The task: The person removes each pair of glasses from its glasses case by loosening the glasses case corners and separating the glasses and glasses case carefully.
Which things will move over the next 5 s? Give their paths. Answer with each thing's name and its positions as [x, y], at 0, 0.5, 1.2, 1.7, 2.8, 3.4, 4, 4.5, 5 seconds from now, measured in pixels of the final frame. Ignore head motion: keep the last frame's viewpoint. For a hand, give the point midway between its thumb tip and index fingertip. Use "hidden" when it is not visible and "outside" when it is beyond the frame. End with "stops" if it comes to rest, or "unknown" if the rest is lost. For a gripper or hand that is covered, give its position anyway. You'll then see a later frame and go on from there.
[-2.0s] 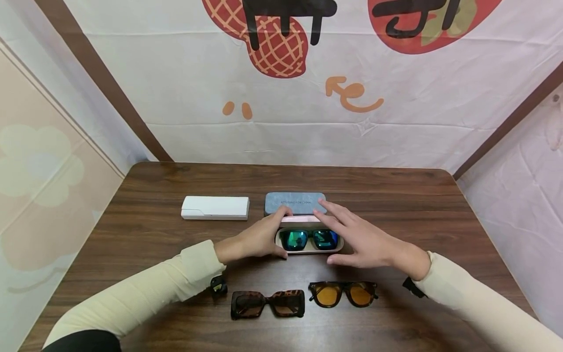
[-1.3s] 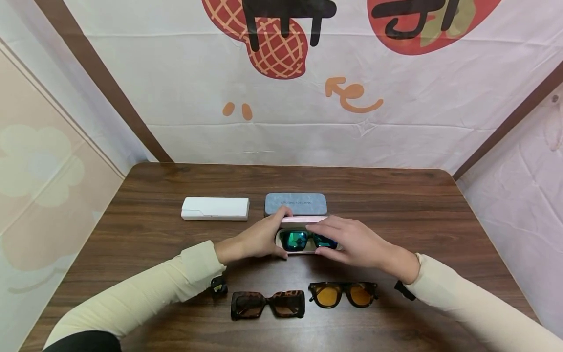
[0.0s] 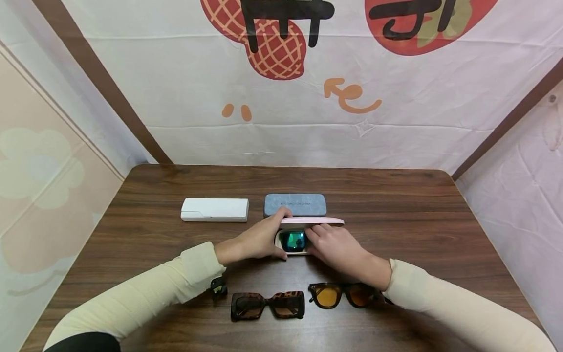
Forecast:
green sunglasses with blue-green mirrored lenses: [307, 241] [307, 240] [308, 240] [308, 240] [324, 242] [343, 251] [369, 262] [395, 274] [412, 285]
right hand: [295, 239] [297, 237] [298, 239] [299, 240] [315, 241] [333, 249] [360, 260] [385, 272] [403, 280]

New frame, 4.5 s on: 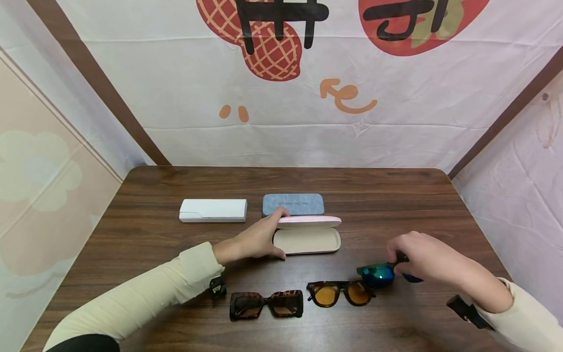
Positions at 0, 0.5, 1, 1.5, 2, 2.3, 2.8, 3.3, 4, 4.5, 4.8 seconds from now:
green sunglasses with blue-green mirrored lenses: [391, 272] [408, 283] [413, 289] [413, 292] stops
right hand: [381, 270] [400, 278] [405, 283] [409, 284] [400, 279] [378, 259] [359, 235] [345, 211] [321, 213] [314, 220] [312, 220]

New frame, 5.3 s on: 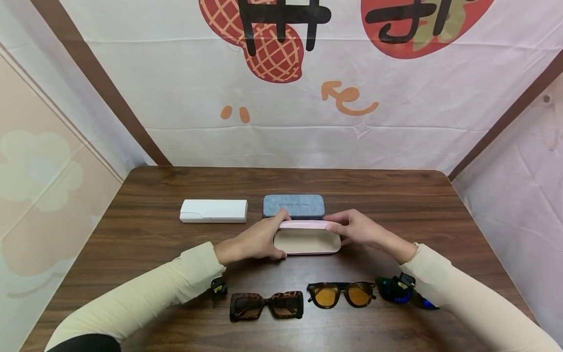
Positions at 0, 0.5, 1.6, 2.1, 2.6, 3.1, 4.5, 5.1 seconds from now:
pink glasses case: [308, 238] [307, 239] [308, 239] [307, 241] [306, 241] [312, 238] [371, 208] [380, 211]
left hand: [279, 238] [279, 240] [279, 243] [280, 244] [279, 245] [284, 242] [343, 211] [351, 212]
right hand: [313, 224] [312, 227] [314, 237] [315, 240] [314, 240] [320, 237] [374, 208] [383, 210]

